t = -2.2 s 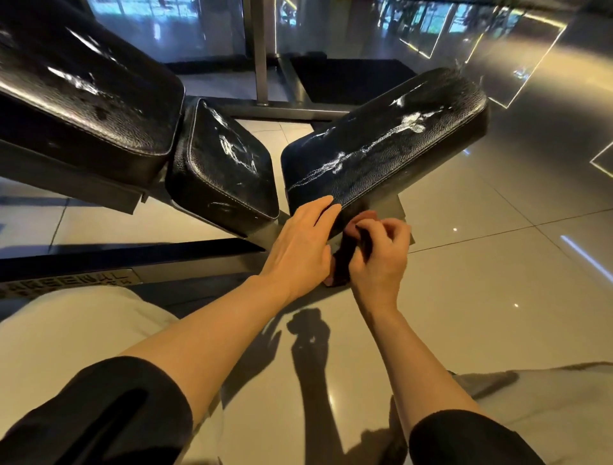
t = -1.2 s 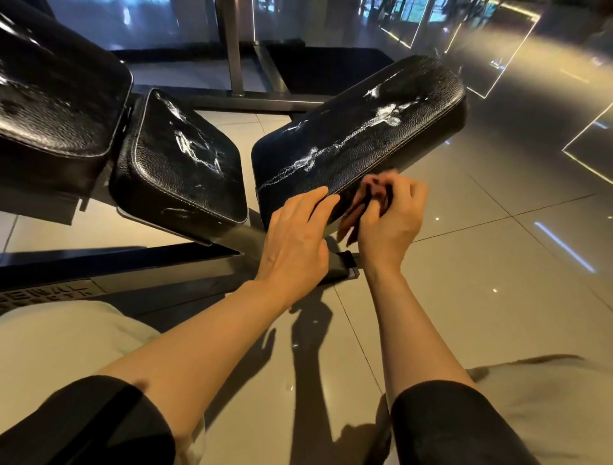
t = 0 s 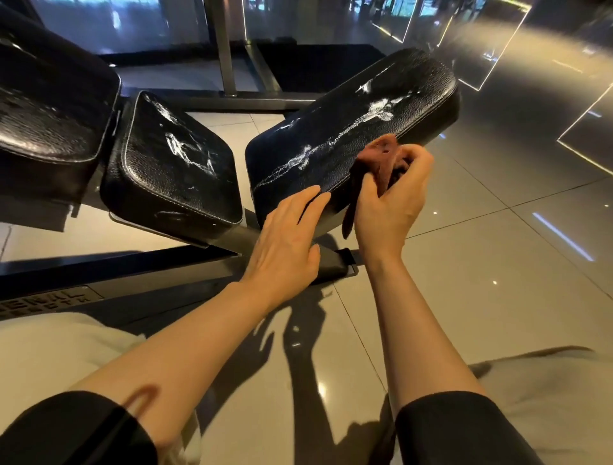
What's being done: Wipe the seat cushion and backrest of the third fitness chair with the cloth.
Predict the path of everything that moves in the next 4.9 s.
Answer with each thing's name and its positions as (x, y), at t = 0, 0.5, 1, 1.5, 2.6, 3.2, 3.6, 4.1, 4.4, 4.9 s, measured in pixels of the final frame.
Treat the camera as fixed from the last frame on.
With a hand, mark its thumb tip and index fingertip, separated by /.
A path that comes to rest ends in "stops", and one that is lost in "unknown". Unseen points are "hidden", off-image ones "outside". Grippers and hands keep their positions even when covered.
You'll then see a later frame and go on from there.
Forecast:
dark red cloth: (376, 165) (298, 259) (298, 249) (340, 228) (429, 144) (351, 203) (402, 156) (298, 240) (302, 232) (347, 205)
left hand: (314, 246)/(323, 192) (274, 263)/(279, 207) (265, 261)/(271, 207) (287, 234)/(305, 193) (310, 225)/(325, 182) (308, 238)/(320, 191) (285, 242)/(295, 193) (266, 262)/(268, 209) (255, 264)/(260, 211) (288, 239)/(299, 192)
right hand: (371, 176)/(391, 153) (322, 267)/(312, 247) (299, 249)/(297, 231) (369, 197)/(380, 187) (441, 144)/(457, 119) (374, 195)/(376, 172) (399, 166)/(412, 143) (307, 242)/(302, 229) (304, 238)/(310, 222) (356, 198)/(369, 195)

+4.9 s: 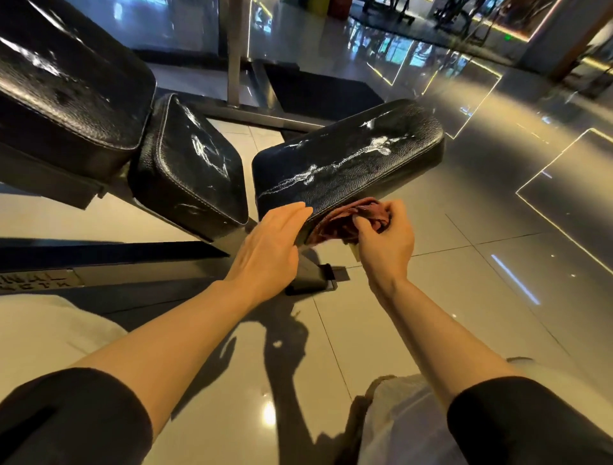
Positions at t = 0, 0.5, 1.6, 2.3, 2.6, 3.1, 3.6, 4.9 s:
dark red cloth: (347, 220) (411, 183) (363, 224) (374, 200) (303, 243) (298, 245) (238, 235) (199, 224)
left hand: (290, 243)/(306, 203) (358, 221)/(371, 179) (325, 232)/(333, 189) (304, 238)/(315, 197) (266, 258)/(278, 214) (262, 267)/(271, 218) (235, 256)/(228, 196) (189, 232)/(188, 206)
right hand: (356, 214)/(367, 213) (439, 176)/(449, 162) (389, 212)/(392, 207) (372, 198)/(383, 184) (301, 249)/(306, 230) (290, 248)/(301, 233) (231, 254)/(235, 225) (221, 223)/(212, 199)

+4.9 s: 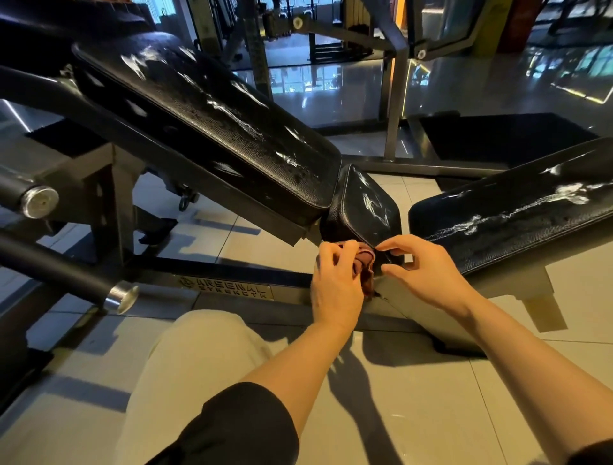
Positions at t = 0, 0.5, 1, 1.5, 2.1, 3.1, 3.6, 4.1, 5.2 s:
dark red cloth: (363, 264) (364, 270) (370, 266) (372, 266) (373, 266) (375, 267) (382, 277) (354, 269) (383, 288)
left hand: (355, 270)/(357, 249) (357, 280)/(360, 258) (363, 272)/(366, 256) (363, 270)/(367, 258) (367, 271)/(369, 251) (372, 278)/(374, 260) (378, 310)/(373, 263) (336, 299)/(335, 246) (350, 310)/(349, 256)
right hand: (382, 265)/(375, 244) (380, 271)/(375, 245) (380, 269)/(374, 246) (381, 271)/(374, 246) (384, 275)/(373, 247) (381, 280)/(374, 246) (388, 279)/(380, 259) (360, 270)/(360, 249) (392, 299)/(390, 274)

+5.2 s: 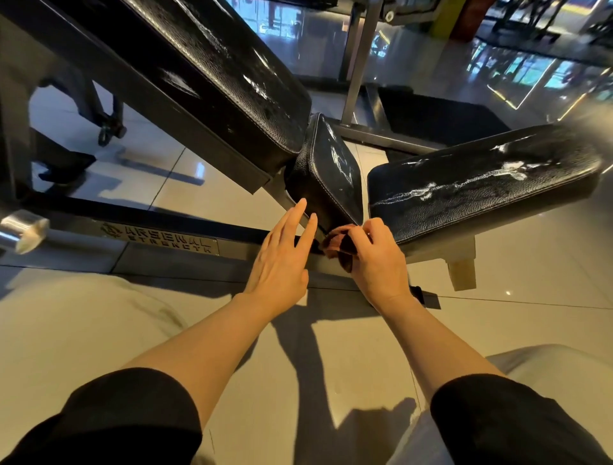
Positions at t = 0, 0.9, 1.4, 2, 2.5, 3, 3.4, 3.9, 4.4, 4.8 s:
dark red cloth: (341, 246) (336, 255) (313, 217) (303, 208) (326, 236) (347, 252) (346, 249) (314, 245) (286, 194) (312, 196)
left hand: (307, 266)/(313, 211) (299, 262)/(303, 206) (284, 247)/(282, 187) (285, 245)/(287, 192) (289, 245)/(302, 217) (308, 266)/(321, 223) (328, 266)/(326, 223) (300, 241)/(314, 218) (307, 209)/(309, 201) (290, 194)/(296, 188)
right hand: (348, 258)/(349, 233) (339, 263)/(340, 240) (320, 218)/(324, 194) (310, 211)/(314, 186) (326, 244)/(326, 221) (356, 263)/(358, 239) (352, 257)/(357, 241) (323, 245)/(329, 210) (328, 247)/(335, 203) (336, 251)/(340, 203)

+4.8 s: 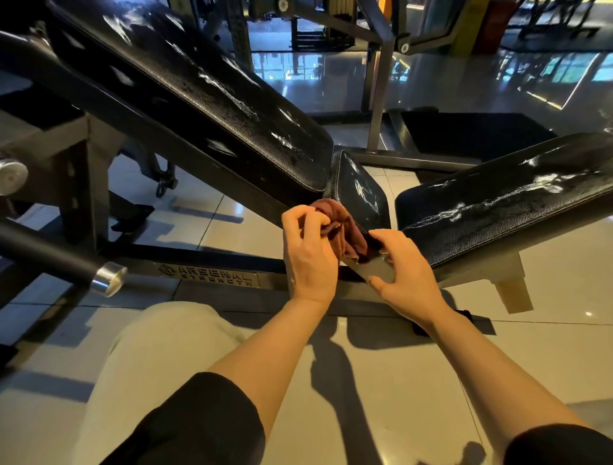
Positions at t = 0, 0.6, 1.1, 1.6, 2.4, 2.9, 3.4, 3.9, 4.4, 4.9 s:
dark red cloth: (338, 228) (361, 269) (386, 272) (379, 240) (360, 269) (293, 203) (277, 202) (277, 197) (243, 177) (241, 175)
left hand: (318, 228)/(323, 222) (356, 255)/(355, 247) (384, 288)/(391, 272) (358, 255)/(344, 234) (330, 276)/(333, 234) (241, 200)/(235, 159) (235, 243)/(235, 180) (254, 226)/(239, 157) (156, 206)/(190, 151) (161, 188)/(193, 140)
right hand: (367, 277)/(367, 232) (388, 283)/(389, 232) (377, 295)/(381, 249) (392, 247)/(391, 211) (365, 281)/(361, 252) (306, 219)/(282, 172) (286, 213)/(275, 185) (282, 198)/(280, 174) (251, 196)/(245, 154) (253, 184)/(250, 148)

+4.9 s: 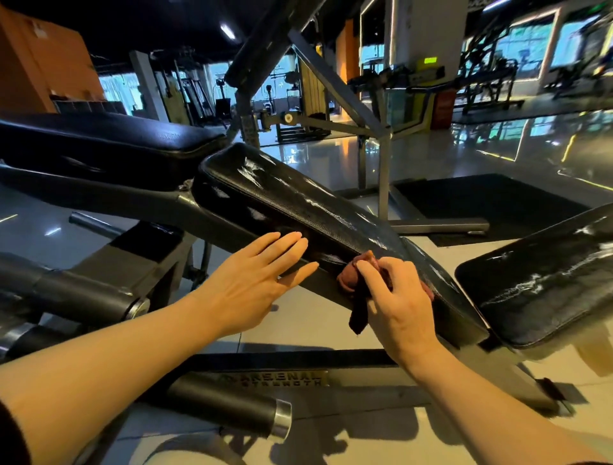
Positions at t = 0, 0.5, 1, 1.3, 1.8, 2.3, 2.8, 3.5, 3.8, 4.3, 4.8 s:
dark red cloth: (357, 282) (344, 275) (331, 271) (321, 253) (313, 259) (323, 266) (313, 272) (355, 290) (321, 274) (333, 279) (326, 311)
left hand: (271, 303)/(309, 256) (250, 284)/(295, 255) (256, 277)/(295, 255) (262, 291)/(286, 274) (259, 289)/(287, 267) (256, 285)/(292, 263) (263, 297)/(293, 266) (266, 294)/(297, 259) (269, 294)/(295, 263) (271, 292)/(299, 260) (272, 292)/(301, 261)
right hand: (366, 288)/(367, 258) (350, 279)/(351, 264) (331, 292)/(334, 261) (308, 282)/(311, 247) (314, 277)/(317, 251) (316, 286)/(328, 250) (316, 288)/(313, 256) (366, 307)/(361, 277) (327, 279)/(332, 256) (338, 289)/(343, 264) (338, 282)/(356, 268)

